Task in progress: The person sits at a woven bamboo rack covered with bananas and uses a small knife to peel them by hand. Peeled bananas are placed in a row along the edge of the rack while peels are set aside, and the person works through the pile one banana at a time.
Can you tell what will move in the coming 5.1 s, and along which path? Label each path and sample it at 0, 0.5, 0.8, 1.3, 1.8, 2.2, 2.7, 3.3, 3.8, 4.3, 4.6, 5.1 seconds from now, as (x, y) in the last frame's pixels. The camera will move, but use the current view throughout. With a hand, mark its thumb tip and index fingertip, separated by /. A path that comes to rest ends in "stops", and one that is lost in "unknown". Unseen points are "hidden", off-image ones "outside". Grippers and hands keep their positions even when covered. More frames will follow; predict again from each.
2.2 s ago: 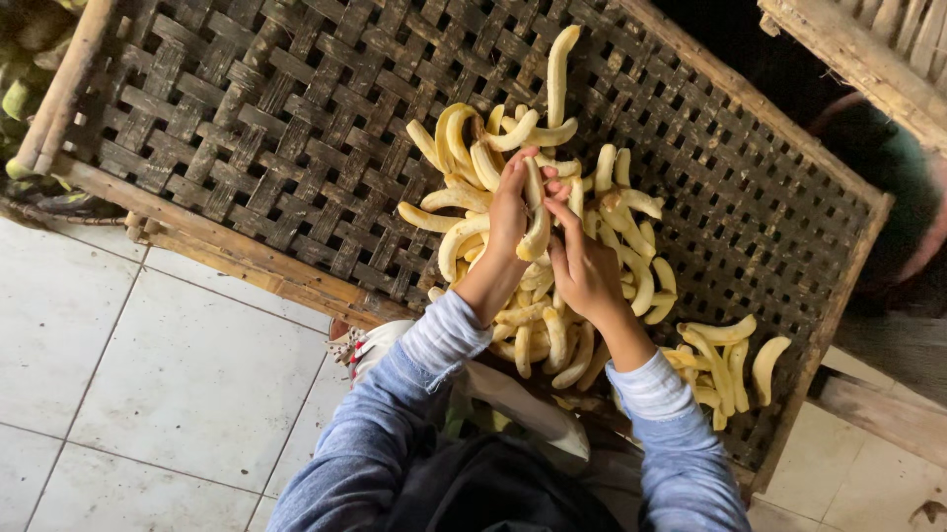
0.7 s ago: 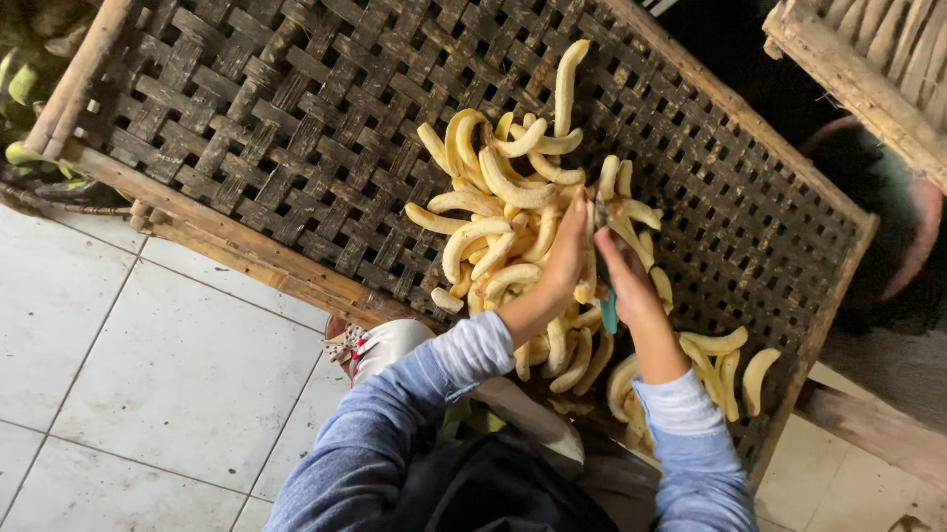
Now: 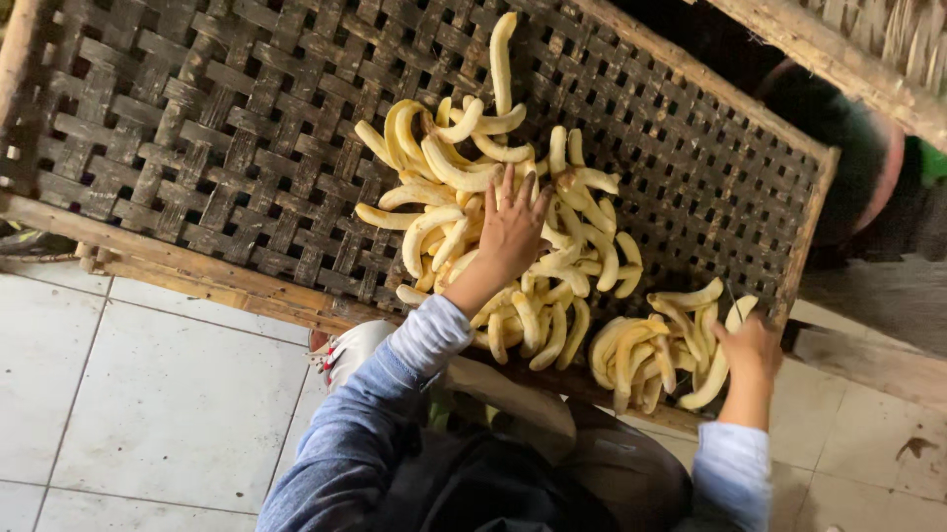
small knife with teal handle: (737, 315) (659, 228) (620, 187) (499, 217) (517, 211) (525, 151) (533, 98) (540, 52) (550, 148) (521, 172) (536, 202) (536, 233)
peeled banana: (718, 366) (712, 316) stops
peeled banana: (629, 248) (638, 233) (570, 207) (440, 119) (472, 141) (508, 166) (502, 177) (390, 150) (413, 156) stops
peeled banana: (500, 62) (500, 62) (500, 62) (500, 62) (500, 62) (500, 62) (500, 62) (529, 29) (511, 142) (464, 120) (479, 156) (499, 180)
left hand: (548, 247)/(546, 188) (569, 177)/(562, 132) (526, 102)/(548, 65) (370, 63)/(401, 42) (429, 92)/(449, 79) (477, 110)/(497, 100) (494, 121)/(510, 112) (342, 108)/(314, 104) (489, 127)/(501, 118) (477, 124)/(446, 92) (439, 134)/(427, 97) (453, 137)/(466, 123)
right hand: (706, 319)/(745, 322) (634, 250)/(661, 246) (574, 185)/(579, 201) (509, 237)/(500, 175) (517, 218)/(513, 172) (526, 193)/(525, 154) (520, 154)/(517, 118) (502, 56)/(551, 18) (519, 151)/(518, 156) (493, 186)/(498, 157) (512, 213)/(499, 208) (540, 238)/(530, 210)

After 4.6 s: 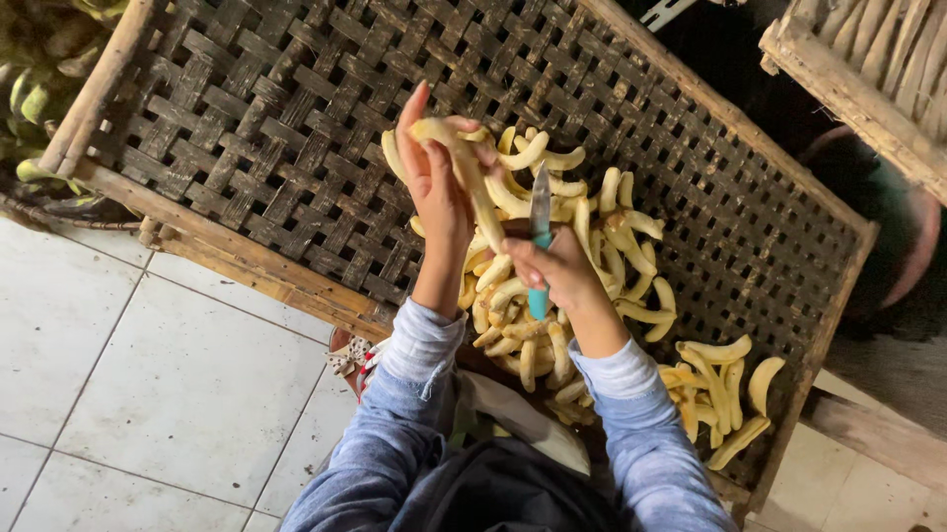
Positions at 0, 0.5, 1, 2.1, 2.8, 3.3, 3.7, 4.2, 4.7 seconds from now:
small knife with teal handle: (540, 236) (535, 275) (536, 251) (591, 141) (649, 187) (531, 227) (517, 229) (522, 231) (574, 215)
peeled banana: (469, 174) (497, 207) (513, 205) (512, 197) (400, 109) stops
peeled banana: (608, 191) (608, 191) (608, 191) hidden (615, 174) (478, 147) (469, 135) (489, 161) (507, 179)
left hand: (430, 141)/(422, 95) (453, 149)/(471, 135) (479, 146)/(500, 139) (505, 146)/(536, 130) (488, 100)/(474, 82) (428, 110)/(452, 88) (420, 104)/(441, 93) (449, 124)/(469, 123) (489, 135)/(505, 140)
right hand: (510, 246)/(496, 238) (539, 281)/(531, 246) (535, 254)/(534, 218) (606, 159)/(613, 128) (609, 184)/(617, 189) (531, 236)/(531, 195) (518, 235)/(514, 193) (522, 233)/(521, 197) (529, 212)/(529, 172)

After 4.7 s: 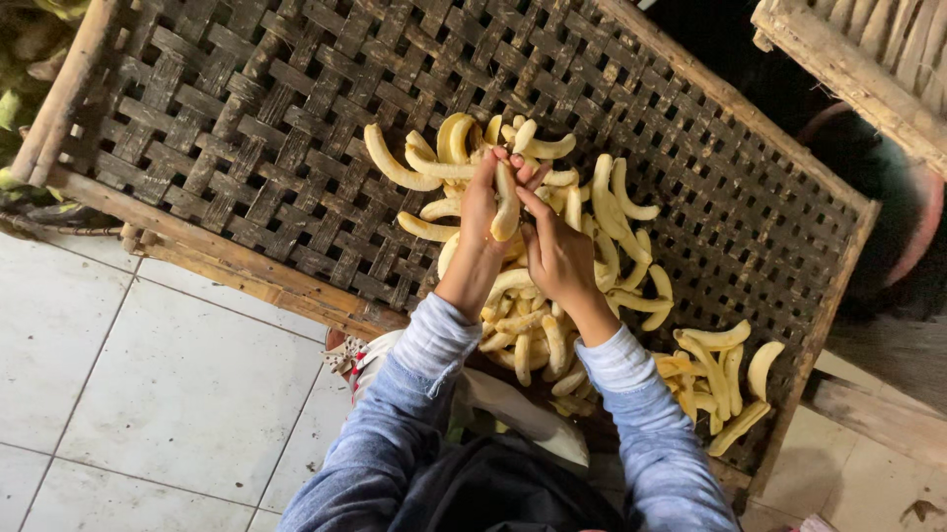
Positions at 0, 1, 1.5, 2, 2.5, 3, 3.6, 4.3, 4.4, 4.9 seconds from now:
small knife with teal handle: (569, 225) (631, 197) (619, 194) (537, 257) (528, 242) hidden hidden hidden (592, 230) (603, 228)
peeled banana: (506, 202) (428, 149) (402, 112) stops
peeled banana: (627, 201) (623, 182) (591, 166) (483, 172) (487, 163) (499, 166) (515, 184) (443, 145) (436, 144) (383, 144)
peeled banana: hidden (582, 215) (582, 215) (582, 215) (582, 215) (582, 215) (582, 215) (582, 215) (574, 187) (578, 184)
left hand: (487, 149)/(502, 154) (416, 137)/(385, 133) (517, 147)/(526, 155) (420, 136)/(435, 110) (429, 125)/(453, 110) (457, 122)/(482, 115) (509, 127)/(532, 131) (422, 129)/(420, 122) (416, 122)/(387, 110) (497, 120)/(498, 117)
right hand: (527, 226)/(526, 190) (610, 193)/(632, 180) (586, 192)/(588, 169) (538, 267)/(536, 223) (527, 248)/(527, 205) (526, 204)/(525, 165) (549, 175)/(544, 137) (575, 221)/(594, 220) (569, 235)/(590, 230) (585, 234)/(593, 213)

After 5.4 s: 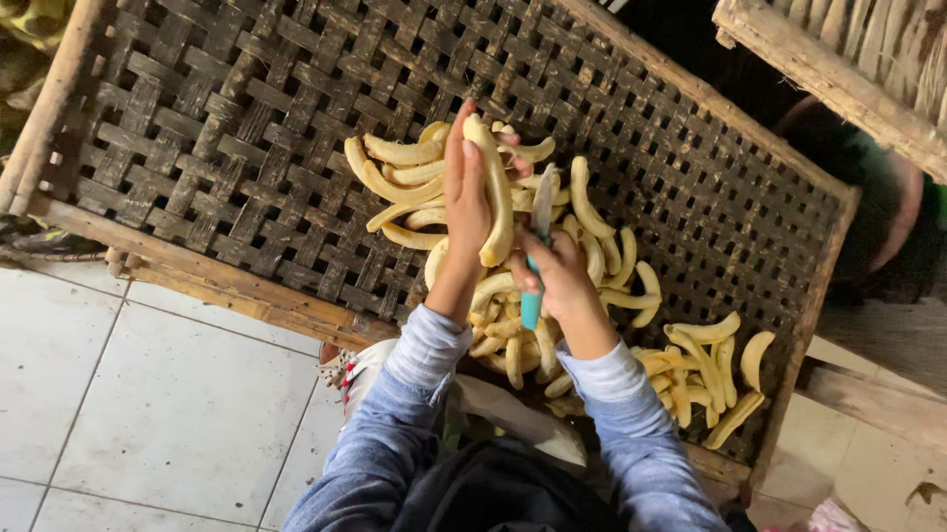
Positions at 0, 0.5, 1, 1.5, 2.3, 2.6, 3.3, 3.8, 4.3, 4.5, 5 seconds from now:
small knife with teal handle: (537, 244) (511, 271) (508, 254) (540, 207) (581, 147) (597, 199) (551, 236) (504, 274) (509, 262) hidden hidden
peeled banana: (496, 189) (444, 187) (451, 182) (481, 199) (489, 203) (446, 186) (396, 185) stops
peeled banana: (583, 201) (583, 201) (583, 201) (583, 201) (583, 201) (576, 189) (494, 206) (442, 186) (449, 193) (465, 198) (484, 208)
left hand: (469, 148)/(465, 110) (397, 158)/(395, 127) (418, 147)/(419, 120) (460, 159)/(470, 139) (476, 157)/(500, 147) (419, 144)/(390, 125) (483, 142)/(508, 115) (392, 143)/(413, 122) (405, 145)/(429, 130) (431, 144)/(453, 134) (461, 150)/(482, 149)
right hand: (520, 227)/(504, 227) (513, 276)/(508, 238) (505, 257)/(506, 221) (506, 227)/(504, 193) (579, 165)/(589, 151) (572, 208)/(594, 207) (538, 245)/(558, 190) (505, 280)/(501, 241) (505, 266)/(501, 228) (514, 248)/(505, 209) (511, 215)/(505, 178)

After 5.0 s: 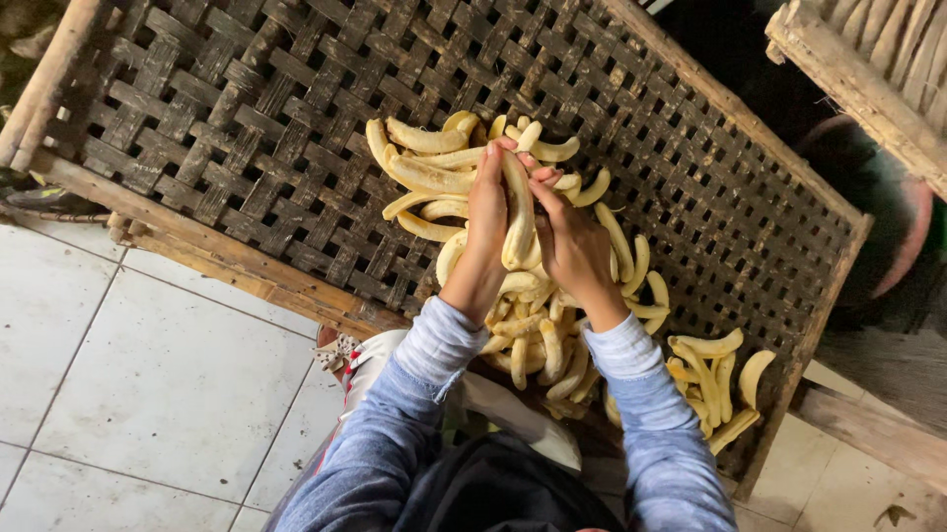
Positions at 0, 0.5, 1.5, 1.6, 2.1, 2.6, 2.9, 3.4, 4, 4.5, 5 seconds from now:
small knife with teal handle: hidden hidden (660, 211) (646, 214) (558, 252) (550, 262) (556, 249) hidden hidden (665, 226) (672, 225)
peeled banana: (519, 210) (535, 225) (483, 131) stops
peeled banana: (618, 241) (626, 231) (636, 218) (614, 209) (496, 171) (507, 180) (525, 189) (518, 211) (533, 216) (512, 211) (503, 189)
peeled banana: (641, 265) (641, 265) (641, 265) (641, 265) (641, 265) (641, 265) (641, 265) (641, 265) (641, 265) (641, 265) (666, 249)
left hand: (490, 144)/(511, 146) (535, 159)/(569, 153) (529, 147)/(508, 122) (564, 163)/(543, 122) (469, 151)/(444, 113) (477, 154)/(453, 115) (493, 151)/(490, 116) (485, 147)/(505, 135) (511, 155)/(537, 140) (504, 162)/(520, 153) (479, 145)/(447, 114)
right hand: (538, 216)/(538, 179) (569, 187)/(574, 159) (626, 213)/(637, 222) (613, 206)/(619, 217) (562, 271)/(558, 230) (554, 271)/(545, 234) (550, 254)/(554, 217) (536, 243)/(538, 206) (545, 199)/(545, 165) (642, 226)/(672, 225) (656, 229)/(676, 242)

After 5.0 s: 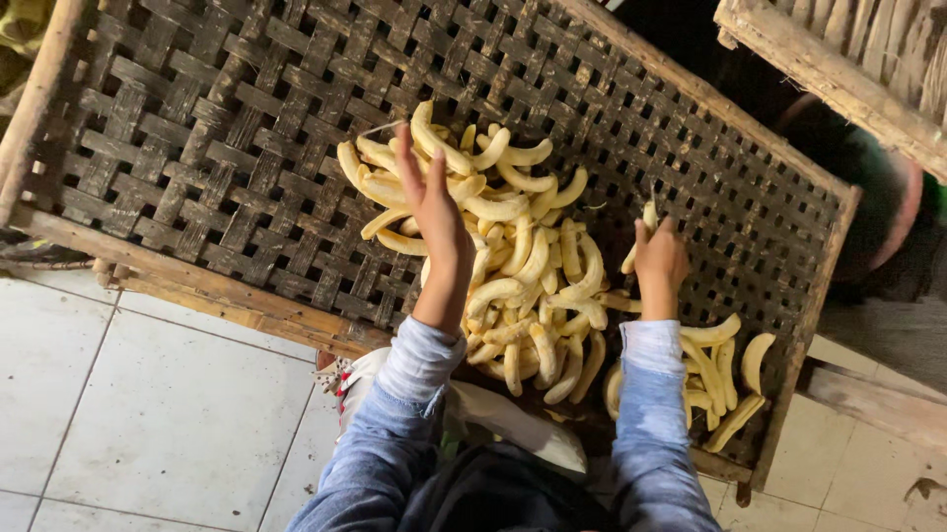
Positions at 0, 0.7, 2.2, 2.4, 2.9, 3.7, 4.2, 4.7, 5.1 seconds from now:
small knife with teal handle: (654, 211) (522, 271) hidden hidden hidden (605, 257) (596, 242) (542, 252) (505, 277)
peeled banana: (459, 191) (418, 199) stops
peeled banana: (642, 236) (457, 197) (495, 210) (501, 215) (519, 233) (410, 240) stops
peeled banana: (589, 272) (589, 272) (589, 272) (589, 272) (589, 272) (589, 272) (572, 275) (498, 235) (472, 222)
left hand: (442, 150)/(408, 121) (407, 164)/(428, 131) (464, 163)/(483, 161) (476, 165)/(495, 167) (516, 185)/(540, 177) (434, 173)/(408, 148) (503, 182)/(511, 172) (451, 179)/(473, 146) (419, 186)/(432, 166)
right hand: (639, 217)/(660, 229) (527, 279)/(519, 239) (513, 237)/(511, 201) (517, 228)/(514, 195) (541, 213)/(538, 180) (586, 270)/(599, 276) (578, 258)/(601, 245) (515, 251)/(521, 226) (512, 287)/(504, 258)

